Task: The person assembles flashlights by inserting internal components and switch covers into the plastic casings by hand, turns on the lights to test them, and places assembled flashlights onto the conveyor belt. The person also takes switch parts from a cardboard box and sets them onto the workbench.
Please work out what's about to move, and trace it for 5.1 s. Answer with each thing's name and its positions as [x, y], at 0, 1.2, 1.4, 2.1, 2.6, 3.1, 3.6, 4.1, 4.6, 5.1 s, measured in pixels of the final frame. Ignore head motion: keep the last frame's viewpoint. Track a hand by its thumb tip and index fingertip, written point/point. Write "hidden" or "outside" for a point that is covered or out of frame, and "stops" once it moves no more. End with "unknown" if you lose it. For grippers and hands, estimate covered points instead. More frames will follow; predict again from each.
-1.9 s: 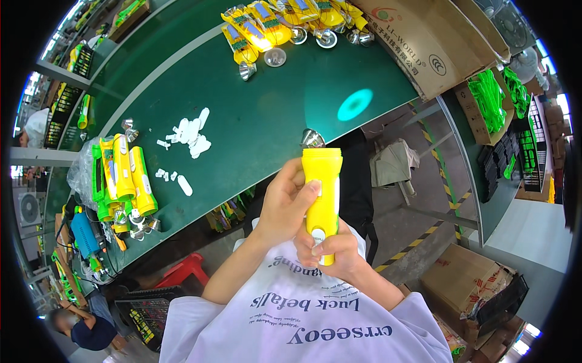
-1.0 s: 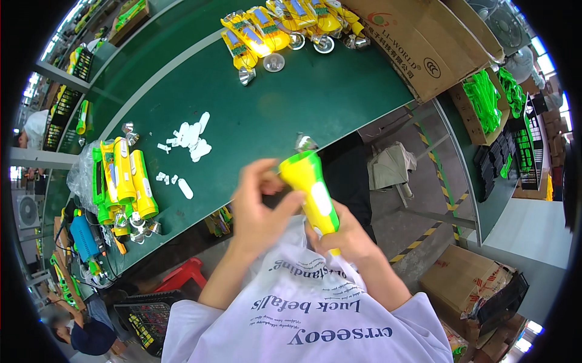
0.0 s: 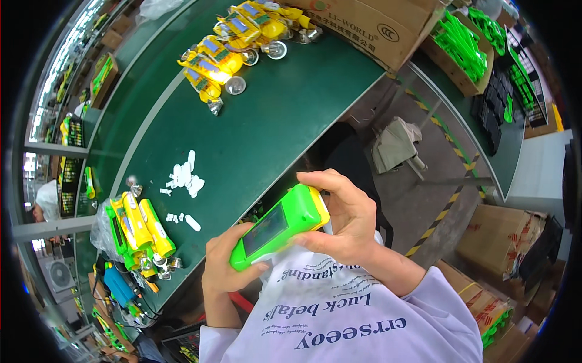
green and yellow flashlight: [277, 227] [206, 182] [103, 143] [123, 111] [112, 126] stops
green and yellow flashlight: hidden outside outside outside outside outside outside [285, 202] [308, 221] [307, 195]
left hand: [270, 266]/[254, 226] [192, 207]/[216, 202] [107, 160]/[129, 157] [123, 119]/[124, 125] [171, 17]/[163, 17] outside outside [246, 196]/[263, 168] [248, 241]/[229, 210] [297, 240]/[281, 210]
right hand: [292, 237]/[301, 174] [257, 156]/[257, 118] [253, 153]/[247, 137] [300, 150]/[301, 146] [291, 148]/[290, 145] [340, 127]/[339, 123] [323, 92]/[325, 92] [312, 193]/[284, 215] [311, 221]/[290, 210] [320, 197]/[293, 188]

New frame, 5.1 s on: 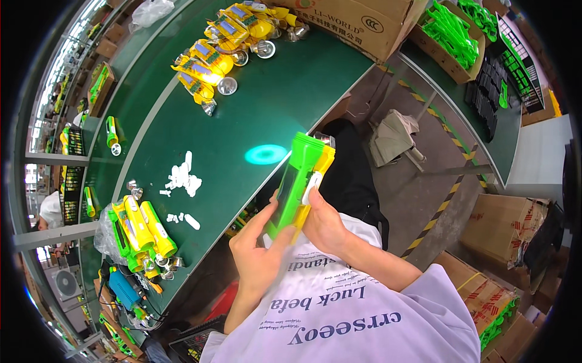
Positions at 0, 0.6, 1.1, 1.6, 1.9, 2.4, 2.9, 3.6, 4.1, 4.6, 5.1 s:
green and yellow flashlight: [299, 186] [307, 187] [302, 182] [323, 180] [335, 183] [334, 190] [330, 192] [335, 194] [335, 205] [337, 209] [342, 209]
white oval plastic cover: [192, 221] [192, 221] [192, 221] [192, 221] [192, 220] [216, 215] [214, 211] [219, 206] [295, 208] [306, 206] [313, 206]
left hand: [293, 231]/[275, 203] [297, 233]/[281, 206] [308, 227]/[289, 203] [320, 240]/[302, 213] [192, 223]/[187, 225] [210, 219]/[212, 215] [217, 216]/[210, 207] [215, 217]/[212, 205] [299, 220]/[290, 198] [310, 215]/[305, 198] [314, 216]/[316, 210]
right hand: [313, 187]/[286, 180] [319, 188]/[289, 178] [312, 183]/[288, 178] [302, 202]/[311, 174] [320, 208]/[325, 178] [316, 215]/[320, 185] [313, 219]/[316, 188] [320, 216]/[324, 195] [319, 230]/[319, 206] [320, 236]/[318, 210] [324, 239]/[319, 215]

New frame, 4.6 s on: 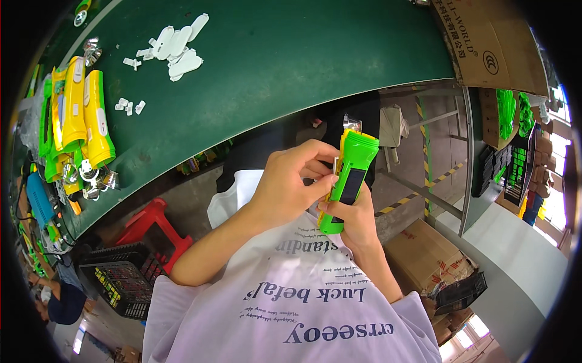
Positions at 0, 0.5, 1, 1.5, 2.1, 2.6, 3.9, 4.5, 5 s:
green and yellow flashlight: [347, 181] [350, 184] [353, 184] [354, 180] [345, 185] [337, 188] [328, 186] [345, 168] [348, 171]
white oval plastic cover: [335, 167] [340, 170] [341, 170] [342, 164] [335, 177] [331, 186] hidden hidden hidden
small white switch button: [140, 107] [140, 107] [140, 107] [140, 107] [140, 107] [140, 107] [140, 107] [143, 106] [157, 112]
left hand: [332, 180]/[336, 155] [335, 183]/[338, 175] [336, 180]/[337, 176] [339, 176]/[333, 181] [343, 185]/[337, 185] [342, 187]/[335, 169] [333, 154]/[319, 172] [136, 114]/[133, 110] [164, 115]/[154, 116]
right hand: [324, 205]/[331, 173] [325, 211]/[329, 180] [331, 213]/[332, 185] [332, 207]/[332, 181] [326, 209]/[327, 191] [316, 209]/[319, 194] [324, 226]/[306, 194] [336, 206]/[325, 167] [338, 210]/[329, 169]

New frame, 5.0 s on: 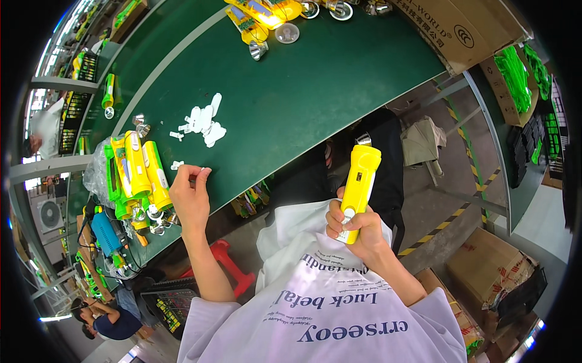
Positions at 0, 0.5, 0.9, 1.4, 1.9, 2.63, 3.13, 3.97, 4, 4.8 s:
green and yellow flashlight: [357, 193] [348, 202] [351, 201] [347, 206] [343, 207] [342, 208] [339, 213] [345, 208] [345, 208] [336, 207]
small white switch button: [203, 170] [333, 195] [348, 201] [341, 198] [339, 200] [338, 203] hidden hidden hidden hidden
left hand: [208, 171]/[201, 173] [329, 200]/[325, 194] [341, 207]/[345, 199] [329, 200]/[333, 195] [328, 203]/[331, 197] [330, 202]/[329, 199] [323, 199]/[323, 198] [343, 189]/[357, 188] [343, 189]/[356, 188] [329, 185]/[342, 191]
right hand: [352, 229]/[342, 195] [341, 246]/[330, 211] [342, 242]/[332, 215] [337, 252]/[328, 220] [335, 251]/[326, 220] [334, 254]/[326, 223] [333, 257]/[326, 232] [338, 250]/[327, 222] [338, 249]/[327, 222] [335, 247]/[323, 227]

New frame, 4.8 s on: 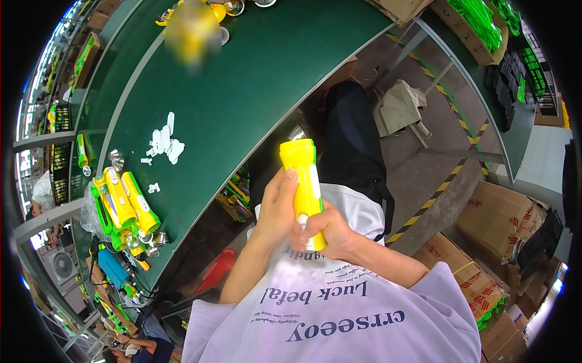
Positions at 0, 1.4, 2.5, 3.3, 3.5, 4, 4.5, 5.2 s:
green and yellow flashlight: [304, 192] [220, 187] [237, 194] [304, 210] [331, 206] [301, 167] [97, 79] [96, 114]
left hand: [292, 172]/[309, 175] [178, 220]/[182, 164] [271, 219]/[219, 164] [296, 234]/[280, 208] [318, 231]/[302, 204] [296, 216]/[272, 189] [81, 109]/[105, 93] [87, 122]/[96, 126]
right hand: [310, 235]/[295, 216] [301, 219]/[297, 150] [291, 176]/[297, 145] [333, 204]/[325, 183] [380, 152]/[356, 170] [330, 62]/[320, 104] [287, 60]/[288, 63] [297, 75]/[299, 79]

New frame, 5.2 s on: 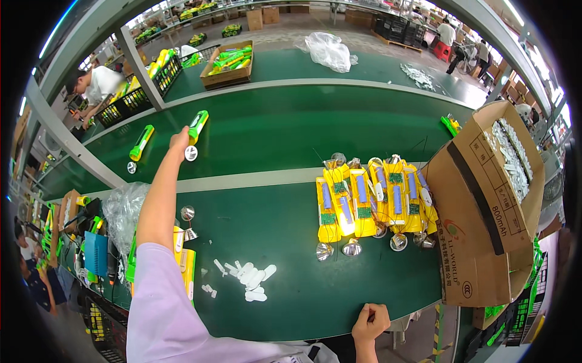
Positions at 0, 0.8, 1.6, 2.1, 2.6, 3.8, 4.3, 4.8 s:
green and yellow flashlight: [197, 127] [188, 136] stops
pile of white plastic covers: [254, 280] [254, 280] [254, 280] [254, 280] [250, 279] [219, 285] [220, 285] [223, 266]
left hand: [187, 125]/[188, 133] [303, 42]/[313, 54] outside outside unknown
right hand: [367, 305]/[367, 309] [371, 305]/[371, 308] [372, 301]/[372, 304] [342, 306]/[354, 294] [269, 298]/[283, 264] [243, 297]/[238, 288] [247, 294]/[238, 283] [501, 199]/[506, 197]

